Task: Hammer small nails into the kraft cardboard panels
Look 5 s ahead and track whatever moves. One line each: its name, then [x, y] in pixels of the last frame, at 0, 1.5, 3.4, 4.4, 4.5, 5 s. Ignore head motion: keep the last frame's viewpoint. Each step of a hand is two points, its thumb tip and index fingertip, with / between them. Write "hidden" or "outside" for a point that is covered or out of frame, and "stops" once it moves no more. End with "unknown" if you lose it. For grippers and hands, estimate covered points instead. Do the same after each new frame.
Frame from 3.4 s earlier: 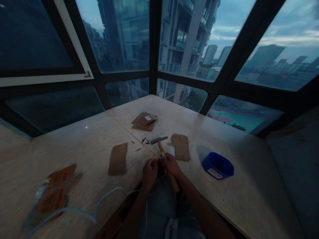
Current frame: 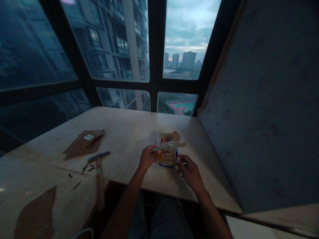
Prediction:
wooden-handled hammer: [99, 176] [99, 176] [103, 174] [142, 175] [149, 176] [172, 189]
small dark nail: [77, 185] [77, 185] [71, 190] hidden hidden hidden
left hand: [162, 150]/[158, 147] [163, 158]/[160, 148] [71, 191]/[76, 189] [100, 167]/[100, 164] [106, 165]/[106, 163] [115, 160]/[120, 160]
right hand: [177, 160]/[176, 158] [171, 163]/[170, 155] [97, 178]/[102, 172] [134, 177]/[138, 176] [141, 177]/[144, 176] [165, 184]/[168, 182]

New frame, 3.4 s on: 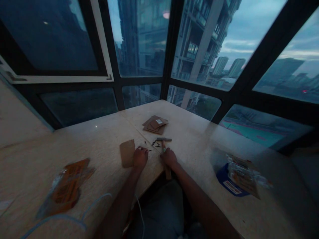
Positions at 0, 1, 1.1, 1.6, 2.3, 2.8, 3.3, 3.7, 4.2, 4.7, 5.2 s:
wooden-handled hammer: [165, 153] [217, 180] [224, 185] [255, 220] [289, 217] [276, 205] [286, 210] [287, 212] [296, 219] [296, 220] [293, 221]
small dark nail: [147, 151] hidden hidden hidden [225, 169] [231, 174] [250, 166] [263, 172] [263, 176] [262, 174] [259, 175]
left hand: [147, 151]/[149, 152] [177, 148]/[177, 146] [181, 149]/[180, 148] [194, 150]/[192, 152] [226, 170]/[221, 170] [231, 175]/[227, 177] [246, 169]/[241, 165] [255, 174]/[257, 176] [253, 177]/[253, 179] [251, 175]/[252, 176] [252, 175]/[255, 177]
right hand: [161, 153]/[163, 151] [208, 175]/[206, 176] [215, 180]/[212, 180] [245, 207]/[242, 207] [272, 200]/[272, 206] [260, 191]/[259, 195] [272, 199]/[265, 199] [275, 202]/[265, 201] [283, 211]/[269, 210] [284, 212]/[270, 210] [281, 210]/[271, 209]

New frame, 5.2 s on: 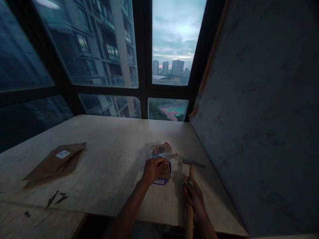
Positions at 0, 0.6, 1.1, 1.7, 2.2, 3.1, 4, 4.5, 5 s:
wooden-handled hammer: [191, 185] [194, 179] [188, 180] [187, 176] [184, 175] [190, 187] [183, 181] stops
left hand: [166, 162]/[169, 161] [167, 164]/[167, 154] [167, 163]/[167, 155] [167, 165]/[167, 155] [167, 165]/[168, 157] [166, 166]/[167, 155] [161, 159]/[162, 151] [165, 163]/[168, 153] [170, 168]/[172, 157]
right hand: [186, 180]/[185, 180] [189, 178]/[186, 178] [181, 177]/[179, 181] [181, 175]/[180, 179] [180, 177]/[183, 184] [183, 183]/[184, 189] [175, 174]/[179, 174] stops

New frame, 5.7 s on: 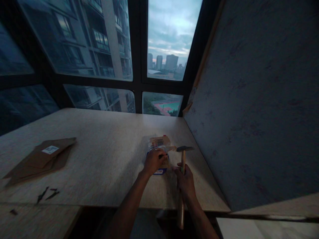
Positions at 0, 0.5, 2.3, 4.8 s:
left hand: [166, 156]/[167, 157] [164, 156]/[167, 157] [156, 151]/[160, 147] [23, 198]/[29, 196]
right hand: [174, 166]/[178, 165] [177, 168]/[177, 176] [172, 164]/[173, 167] unknown

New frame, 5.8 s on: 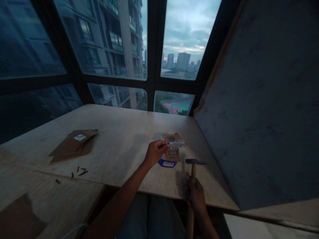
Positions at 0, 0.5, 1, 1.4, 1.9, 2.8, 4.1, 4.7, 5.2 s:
wooden-handled hammer: [193, 184] [193, 180] [193, 179] [192, 172] [188, 164] [187, 164] [191, 158] [193, 158] [187, 160]
small dark nail: [168, 144] [175, 149] stops
left hand: [170, 145]/[169, 146] [176, 150]/[177, 150] stops
right hand: [187, 177]/[187, 180] [188, 176]/[186, 180] [188, 176]/[187, 181] [187, 166]/[186, 171] [182, 156]/[185, 160] [180, 156]/[184, 160] [188, 159]/[189, 166] [188, 158]/[189, 165] [179, 158]/[182, 160]

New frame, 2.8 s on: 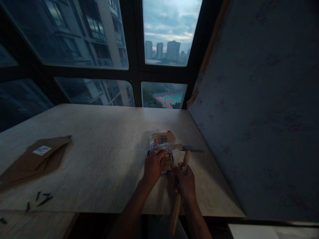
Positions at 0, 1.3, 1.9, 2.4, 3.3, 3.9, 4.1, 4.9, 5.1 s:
wooden-handled hammer: [183, 171] [187, 167] [190, 166] [183, 167] [188, 172] [193, 172] [192, 170] [186, 170] [186, 171]
left hand: [165, 155]/[169, 153] [166, 157]/[168, 156] [165, 156]/[168, 155] [166, 156]/[169, 155] [169, 159]/[171, 158] stops
right hand: [174, 163]/[179, 165] [183, 169]/[185, 177] [183, 166]/[185, 175] [173, 166]/[176, 167] [179, 169]/[181, 172] [188, 175]/[187, 182] [187, 172]/[186, 178] [176, 167]/[180, 169] [175, 168]/[181, 169]

